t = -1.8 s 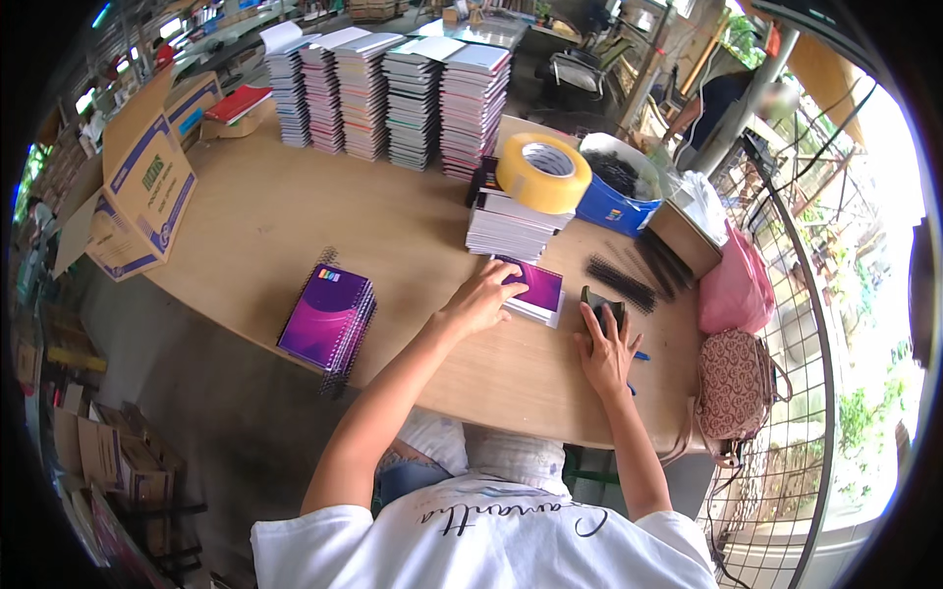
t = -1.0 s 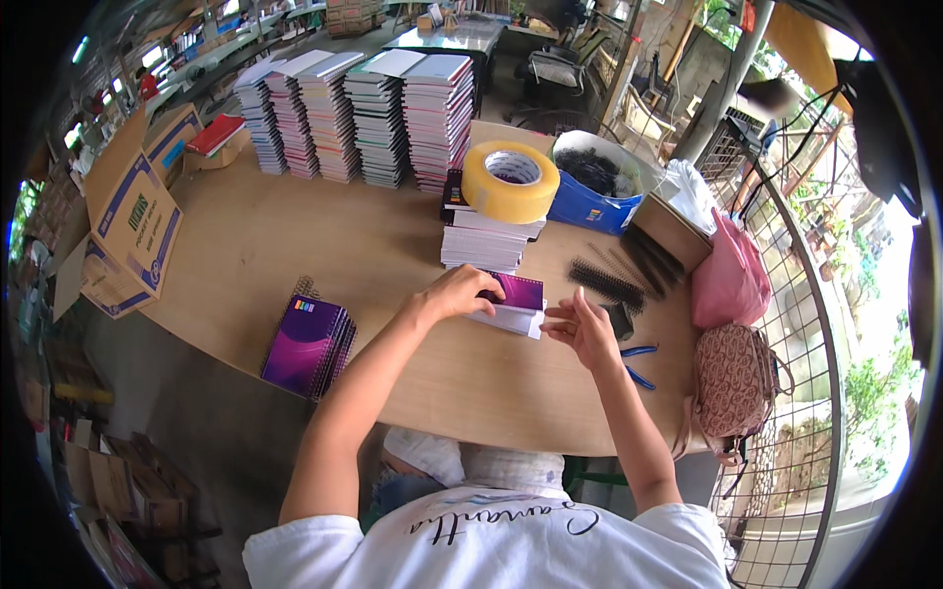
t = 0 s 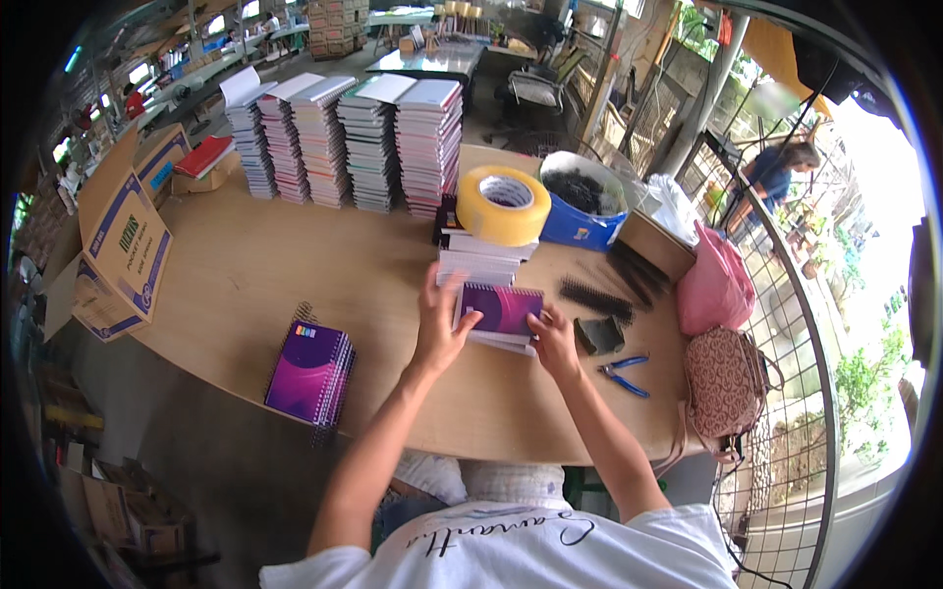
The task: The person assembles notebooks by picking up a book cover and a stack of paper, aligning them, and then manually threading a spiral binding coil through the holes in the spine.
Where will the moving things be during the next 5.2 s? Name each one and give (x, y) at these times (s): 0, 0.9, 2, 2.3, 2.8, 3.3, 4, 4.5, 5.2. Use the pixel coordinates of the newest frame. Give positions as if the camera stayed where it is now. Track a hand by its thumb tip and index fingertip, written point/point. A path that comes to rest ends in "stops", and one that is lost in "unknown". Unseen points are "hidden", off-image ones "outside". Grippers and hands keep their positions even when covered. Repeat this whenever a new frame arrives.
purple pocket notebook: (500, 311) (502, 371) (499, 382) (498, 381) (496, 384) (509, 390) (526, 405) (526, 404) (513, 400)
dark green pad: (598, 336) (598, 336) (598, 336) (598, 336) (595, 332) (565, 388) (552, 385) (523, 379) (558, 345)
blue-handled cutting pliers: (620, 373) (620, 373) (620, 373) (620, 373) (620, 373) (620, 373) (620, 373) (620, 373) (594, 377)
black spiral binding coil: hidden (592, 288) (564, 379) (563, 381) (565, 387) (578, 422) (566, 421) (538, 408) (530, 387)
left hand: (477, 307)/(470, 275) (491, 364)/(484, 351) (489, 377)/(480, 367) (488, 376)/(477, 367) (501, 386)/(479, 370) (517, 394)/(489, 367) (527, 406)/(504, 374) (495, 387)/(484, 354) (489, 382)/(467, 327)
right hand: (531, 316)/(532, 310) (600, 271)/(600, 258) (548, 383)/(551, 377) (545, 385)/(545, 375) (579, 340)/(602, 312) (581, 382)/(553, 390) (569, 374)/(543, 385) (534, 377)/(528, 372) (590, 385)/(597, 353)

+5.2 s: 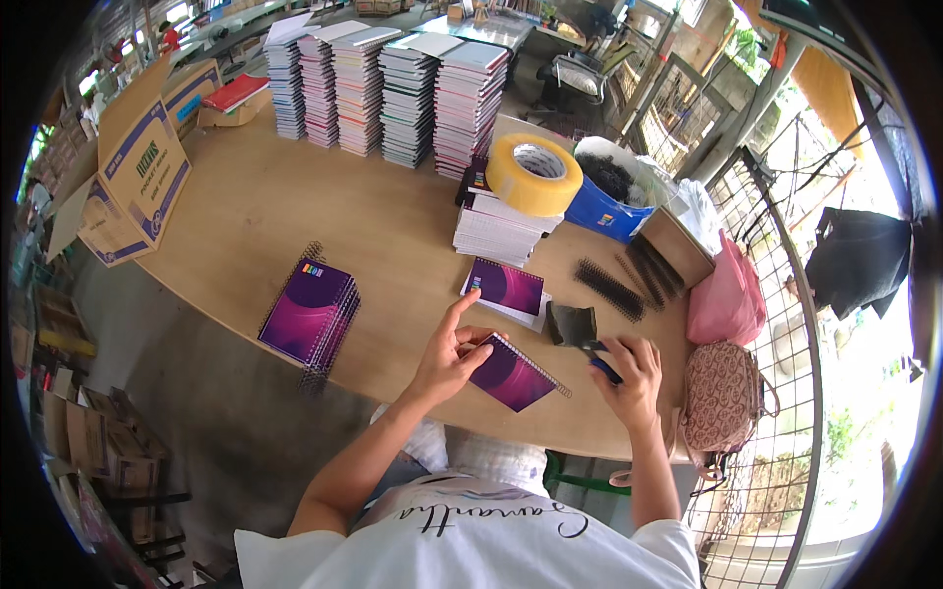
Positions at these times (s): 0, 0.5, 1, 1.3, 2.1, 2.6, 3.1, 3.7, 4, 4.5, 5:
purple pocket notebook: (511, 374) (506, 385) (290, 303) (304, 303) stops
purple pocket notebook: (505, 287) (505, 287) (505, 287) (505, 287) (514, 287) (513, 284) (535, 288) (510, 288) (497, 284) (505, 299) (499, 296)
dark green pad: (572, 324) (572, 324) (572, 324) (572, 324) (621, 341) stops
blue-handled cutting pliers: (600, 361) (534, 347) (616, 379) (608, 378) (650, 391) stops
black spiral binding coil: (530, 364) (530, 375) (269, 275) (284, 284) stops
left hand: (491, 351)/(477, 291) (492, 354)/(471, 288) (256, 317)/(248, 291) (263, 322)/(239, 295) (490, 307)/(510, 293) (487, 296)/(509, 290) (505, 320)/(539, 312) (482, 325)/(494, 308) (505, 332)/(530, 317) (511, 320)/(534, 304) (510, 318)/(533, 299)
right hand: (590, 371)/(603, 340) (544, 362)/(537, 335) (609, 380)/(618, 368) (607, 381)/(627, 358) (608, 353)/(625, 331) (556, 333)/(567, 315) (532, 333)/(551, 311) (556, 311)/(568, 294) (563, 323)/(569, 310) (523, 308)/(542, 299) (521, 308)/(543, 298)

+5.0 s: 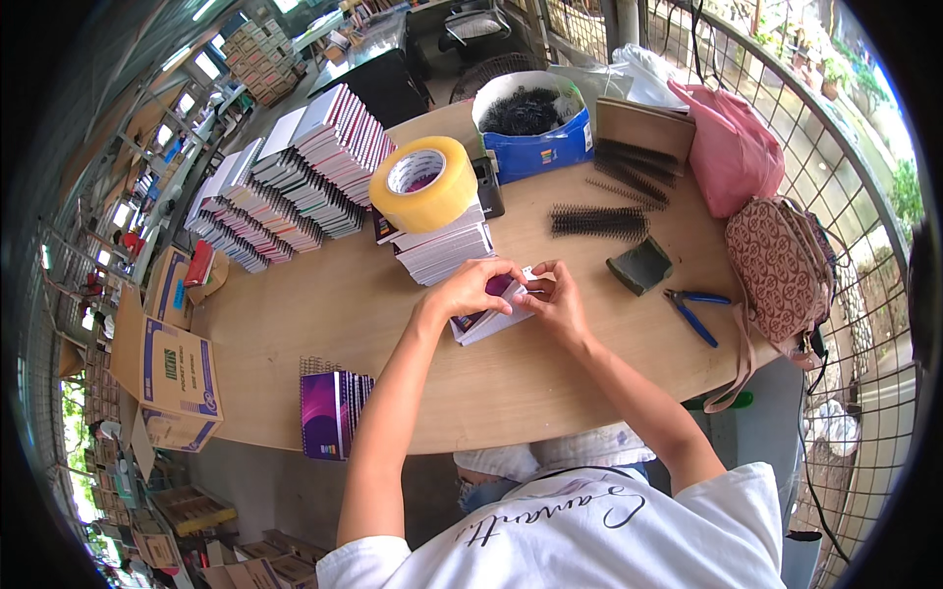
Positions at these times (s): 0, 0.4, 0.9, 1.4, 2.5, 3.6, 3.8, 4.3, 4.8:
purple pocket notebook: (488, 300) (486, 300) (489, 298) (489, 316) (498, 363) (497, 369) (495, 372) (508, 373) (528, 379)
dark green pad: (639, 265) (639, 265) (639, 265) (639, 265) (639, 265) (639, 265) (639, 265) (571, 343) (564, 348)
black spiral binding coil: hidden hidden hidden hidden (560, 311) (577, 351) (570, 338) (591, 373) (588, 381)
left hand: (508, 316)/(521, 282) (506, 311)/(519, 282) (483, 277)/(489, 254) (463, 338)/(415, 303) (476, 362)/(473, 357) (477, 367)/(474, 363) (478, 368)/(476, 364) (512, 373)/(478, 362) (529, 379)/(495, 366)
right hand: (517, 297)/(534, 273) (517, 296)/(533, 273) (525, 287)/(546, 266) (520, 319)/(526, 289) (566, 305)/(552, 295) (538, 366)/(533, 348) (531, 374)/(520, 341) (558, 354)/(547, 342) (547, 372)/(547, 358)

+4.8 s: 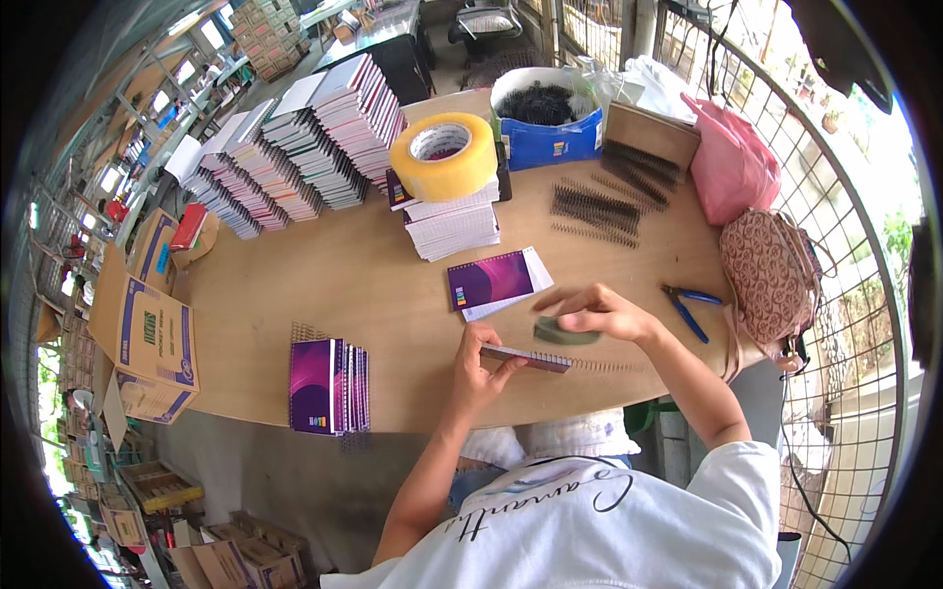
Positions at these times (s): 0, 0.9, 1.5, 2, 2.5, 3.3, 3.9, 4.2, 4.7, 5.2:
purple pocket notebook: (526, 359) (536, 370) (506, 377) (496, 396) (494, 394) (310, 409) (317, 392) (309, 388) stops
dark green pad: (566, 330) (529, 331) (560, 287) (560, 287) (560, 287) (560, 287) (560, 287) (560, 287) (610, 275) (641, 267)
blue-handled cutting pliers: (684, 305) (684, 305) (675, 298) (506, 327) (518, 345) (629, 305) (655, 304) stops
black spiral binding coil: (586, 364) (549, 363) (529, 357) (526, 372) (523, 367) (349, 394) hidden hidden hidden hidden
left hand: (528, 359)/(495, 343) (500, 345)/(473, 314) (477, 355)/(441, 307) (476, 361)/(430, 313) (479, 360)/(427, 316) (325, 336)/(330, 313) (313, 365)/(308, 341) (269, 414)/(269, 410) (451, 463)/(438, 461) (465, 291)/(443, 268)
right hand: (549, 351)/(547, 339) (522, 336)/(533, 329) (676, 314)/(685, 287) (516, 346)/(497, 332) (522, 361)/(524, 345) (611, 296)/(613, 268) (338, 348)/(367, 312) (424, 335)/(437, 288) (591, 302)/(594, 266) (515, 260)/(543, 243)

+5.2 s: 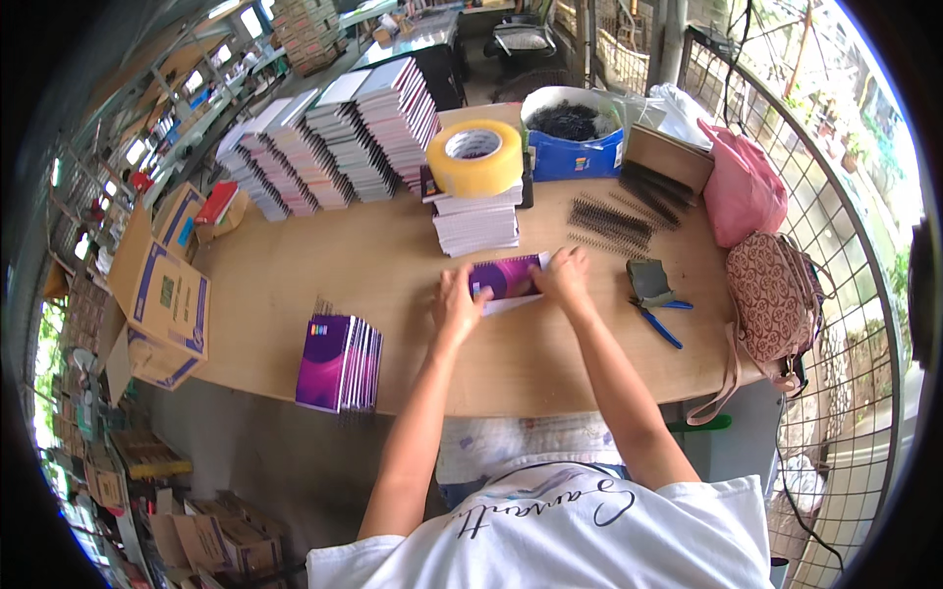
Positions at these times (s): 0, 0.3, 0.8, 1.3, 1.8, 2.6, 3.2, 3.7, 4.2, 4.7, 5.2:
purple pocket notebook: (505, 280) (497, 281) (507, 301) (516, 299) (513, 316) (492, 336) (490, 336) (499, 340) (507, 342) (516, 345) (524, 350)
dark green pad: (648, 280) (648, 280) (648, 280) (648, 280) (648, 280) (648, 280) (648, 280) (650, 278) (553, 327) (538, 322) (521, 311)
black spiral binding coil: (606, 247) (606, 247) (606, 247) (608, 245) (577, 296) (574, 315) (567, 315) (575, 334) (589, 358) (570, 352) (548, 344)
left hand: (483, 291)/(465, 267) (481, 297)/(452, 264) (483, 307)/(470, 276) (499, 304)/(494, 289) (497, 315)/(486, 310) (476, 332)/(466, 329) (477, 333)/(466, 330) (499, 341)/(472, 330) (514, 342)/(484, 325) (521, 345)/(493, 327) (490, 335)/(466, 307)
right hand: (533, 267)/(561, 253) (517, 281)/(525, 262) (522, 298)/(533, 281) (597, 240)/(600, 226) (565, 305)/(558, 296) (544, 333)/(535, 322) (536, 332)/(532, 317) (656, 311)/(646, 266) (559, 336)/(544, 328) (545, 327)/(531, 327) (526, 318)/(526, 321)

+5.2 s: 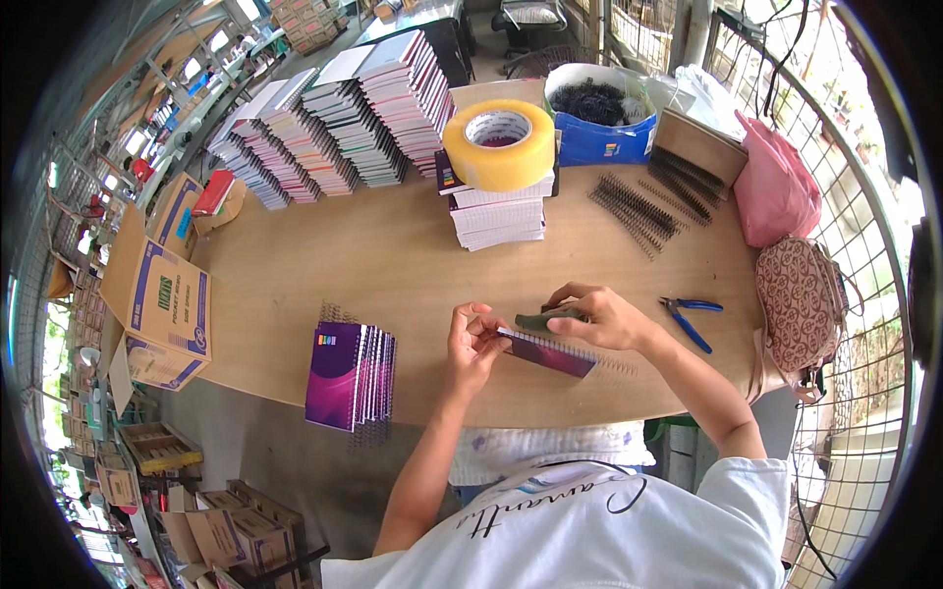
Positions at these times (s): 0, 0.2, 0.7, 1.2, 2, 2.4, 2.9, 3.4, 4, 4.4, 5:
purple pocket notebook: (547, 353) (550, 352) (535, 355) (535, 374) (318, 375) (335, 364) stops
purple pocket notebook: hidden hidden hidden hidden hidden hidden (457, 169) (473, 144) (498, 322) (472, 276) (477, 311)
loose purple notebook cover: hidden hidden hidden hidden hidden hidden hidden hidden hidden (555, 246) (514, 167)
blue-handled cutting pliers: (685, 315) (685, 315) (679, 318) (570, 310) (649, 314) (642, 316) (671, 315) (698, 313) stops
yellow packing tape roll: (498, 143) (498, 143) (498, 143) (498, 143) (498, 143) (498, 143) (498, 141) (723, 269) stops
black spiral binding coil: (575, 352) (566, 342) (548, 335) (551, 353) (299, 353) (316, 342) (305, 353) stops
left hand: (511, 338)/(485, 308) (511, 340)/(484, 309) (496, 342)/(463, 298) (502, 350)/(462, 299) (293, 404)/(276, 386) (312, 392)/(303, 374) (444, 167)/(434, 170) (439, 158)/(413, 135) (472, 323)/(443, 283) (445, 292)/(429, 271) (442, 331)/(449, 299)
right hand: (554, 327)/(551, 325) (544, 323)/(544, 321) (685, 333)/(703, 300) (567, 339)/(536, 316) (656, 323)/(662, 296) (640, 315)/(648, 281) (502, 184)/(502, 140) (708, 304)/(726, 273) (624, 327)/(640, 280) (558, 239)/(563, 235) (627, 245)/(632, 229)

